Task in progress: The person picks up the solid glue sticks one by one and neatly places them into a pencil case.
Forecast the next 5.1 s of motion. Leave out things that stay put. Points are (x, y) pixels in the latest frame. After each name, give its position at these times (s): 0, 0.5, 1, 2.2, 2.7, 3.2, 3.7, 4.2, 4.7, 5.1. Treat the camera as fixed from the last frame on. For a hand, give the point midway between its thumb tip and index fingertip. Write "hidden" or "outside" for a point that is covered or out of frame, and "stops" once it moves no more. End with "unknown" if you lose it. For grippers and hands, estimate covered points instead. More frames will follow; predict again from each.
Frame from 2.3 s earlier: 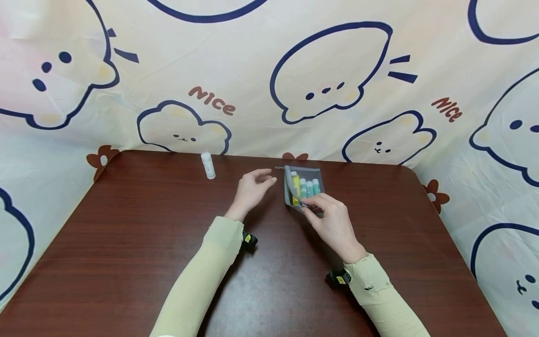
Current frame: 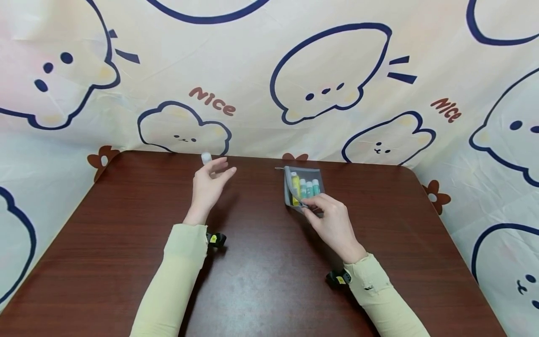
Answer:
left hand: (226, 164) (215, 162) (201, 159) (191, 160) (198, 161) (203, 164) (204, 165) (205, 163) stops

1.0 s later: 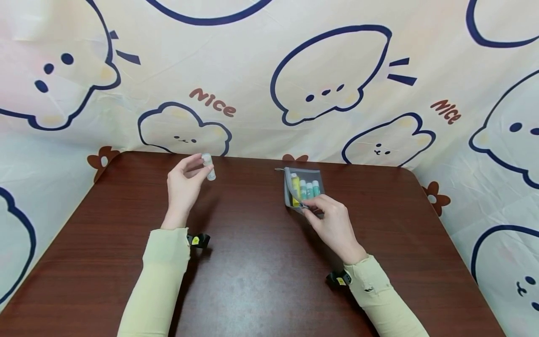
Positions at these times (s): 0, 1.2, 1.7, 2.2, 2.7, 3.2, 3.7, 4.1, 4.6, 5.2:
white glue stick: (209, 167) (209, 167) (209, 167) (209, 167) (208, 166) (209, 164) (212, 163) (213, 163) (215, 162) (221, 162)
left hand: (201, 160) (192, 160) (198, 162) (203, 165) (204, 166) (205, 164) (207, 161) (208, 160) (210, 160) (216, 159)

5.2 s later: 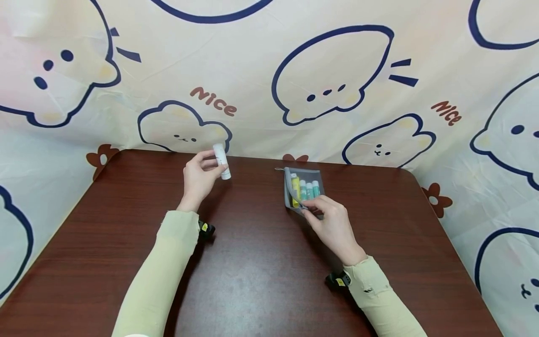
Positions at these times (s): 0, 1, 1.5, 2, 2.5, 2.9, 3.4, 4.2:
white glue stick: (221, 161) (241, 170) (249, 174) (259, 176) (268, 179) (276, 180) (281, 185) (285, 189)
left hand: (216, 159) (235, 166) (244, 170) (254, 173) (263, 175) (271, 177) (275, 180) (279, 183)

